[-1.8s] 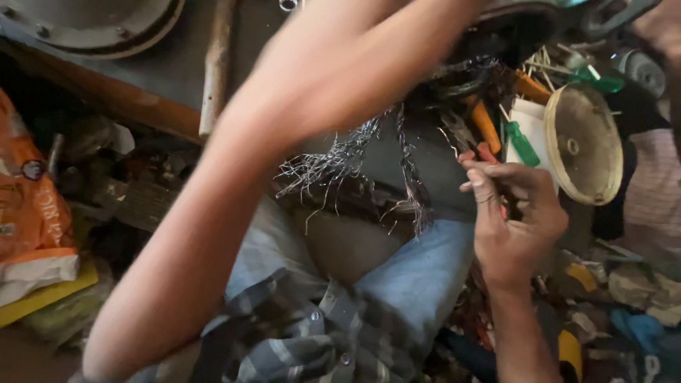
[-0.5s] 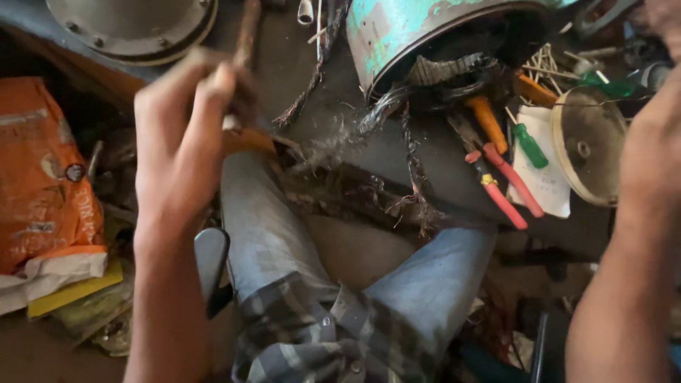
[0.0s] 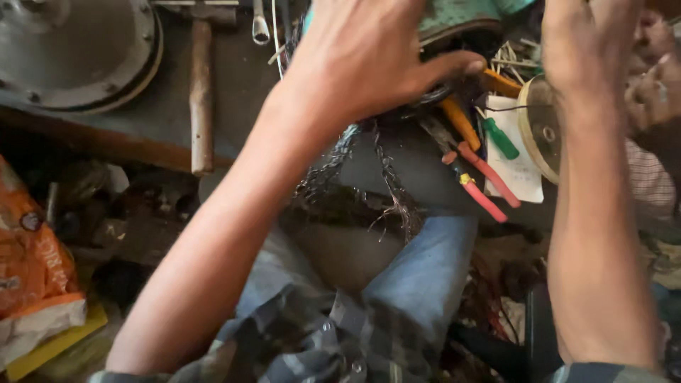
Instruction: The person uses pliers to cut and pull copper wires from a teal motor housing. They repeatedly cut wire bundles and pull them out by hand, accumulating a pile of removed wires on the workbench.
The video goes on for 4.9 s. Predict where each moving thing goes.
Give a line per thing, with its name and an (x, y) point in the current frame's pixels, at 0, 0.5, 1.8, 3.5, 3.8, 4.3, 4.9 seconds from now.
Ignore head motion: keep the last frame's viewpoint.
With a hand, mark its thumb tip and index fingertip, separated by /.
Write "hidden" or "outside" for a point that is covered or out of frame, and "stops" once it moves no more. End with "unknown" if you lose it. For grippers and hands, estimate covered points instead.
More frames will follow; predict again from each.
teal motor housing: (360, 40) (337, 34) (374, 56) (396, 25) (396, 25) (390, 40) (363, 33)
frayed copper wire bundle: (328, 165) (330, 163) (424, 182) outside outside outside (318, 5)
right hand: (565, 11)/outside outside (506, 5)/(465, 1) outside (419, 28)/outside (440, 78)/(443, 48) (366, 149)/(448, 63)

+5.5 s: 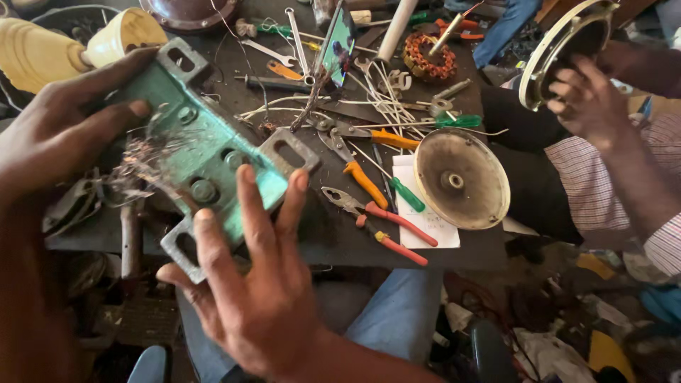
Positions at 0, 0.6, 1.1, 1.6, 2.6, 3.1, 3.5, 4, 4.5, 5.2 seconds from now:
teal motor housing: (191, 160) (177, 170) (227, 127) (228, 138) (229, 161) (241, 163) (256, 172) (252, 170) (252, 165) (235, 164)
red-handled pliers: (378, 223) (378, 223) (378, 223) (378, 223) (378, 223) (378, 223) (378, 223) (354, 207) (384, 229) (389, 263)
frayed copper wire bundle: (149, 165) (130, 198) (237, 88) hidden hidden hidden hidden hidden (286, 146) (231, 174)
left hand: (149, 110)/(152, 55) (81, 145)/(67, 85) (127, 121)/(116, 75) unknown
right hand: (160, 278)/(204, 209) (162, 296)/(192, 230) (272, 163)/(270, 119) (318, 162)/(331, 136) (239, 201)/(258, 190) (265, 214)/(256, 211) (264, 221)/(248, 205) (344, 238)/(356, 206) (389, 257)/(386, 252) (387, 285)/(377, 285)

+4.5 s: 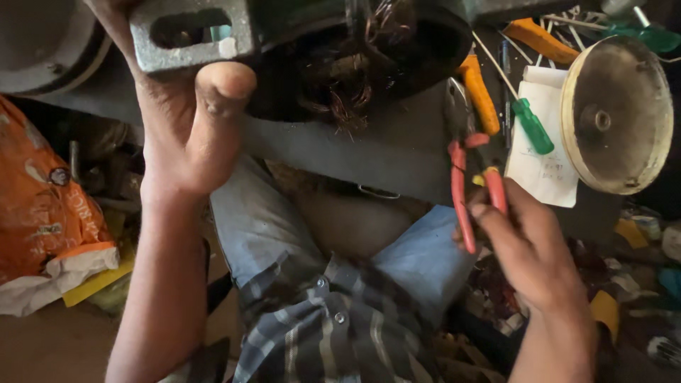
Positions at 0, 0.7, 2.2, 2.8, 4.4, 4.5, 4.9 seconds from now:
teal motor housing: (330, 43) (308, 27) (346, 40) (352, 56) (325, 31) (333, 30) (377, 23)
red-handled pliers: (471, 170) (464, 212) (404, 129) (385, 148) (450, 164) stops
frayed copper wire bundle: (388, 21) (318, 65) hidden hidden hidden hidden hidden
left hand: (231, 90)/outside (189, 138)/(148, 46) (289, 84)/outside (295, 71)/(229, 15) outside outside outside
right hand: (477, 208)/(470, 200) (463, 240)/(443, 233) (426, 189)/(437, 143) (381, 182)/(392, 149) unknown

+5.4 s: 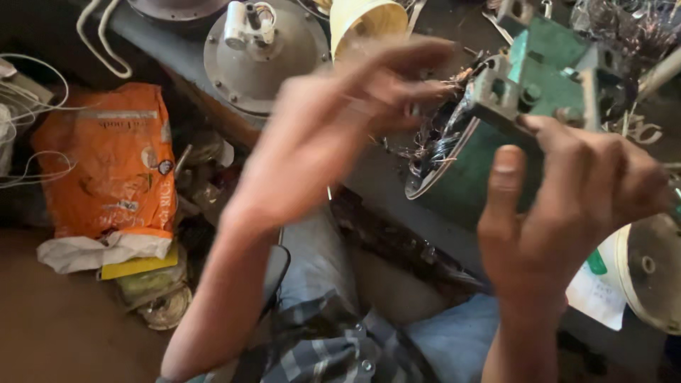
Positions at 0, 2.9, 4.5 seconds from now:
teal motor housing: (511, 122) (486, 157) (525, 130)
frayed copper wire bundle: (436, 122) (380, 255) (380, 255)
left hand: (384, 98)/(416, 46) (313, 233)/(321, 223) (502, 104)/(502, 82)
right hand: (512, 163)/(531, 140) (612, 225)/(598, 218) (454, 274)/(452, 261)

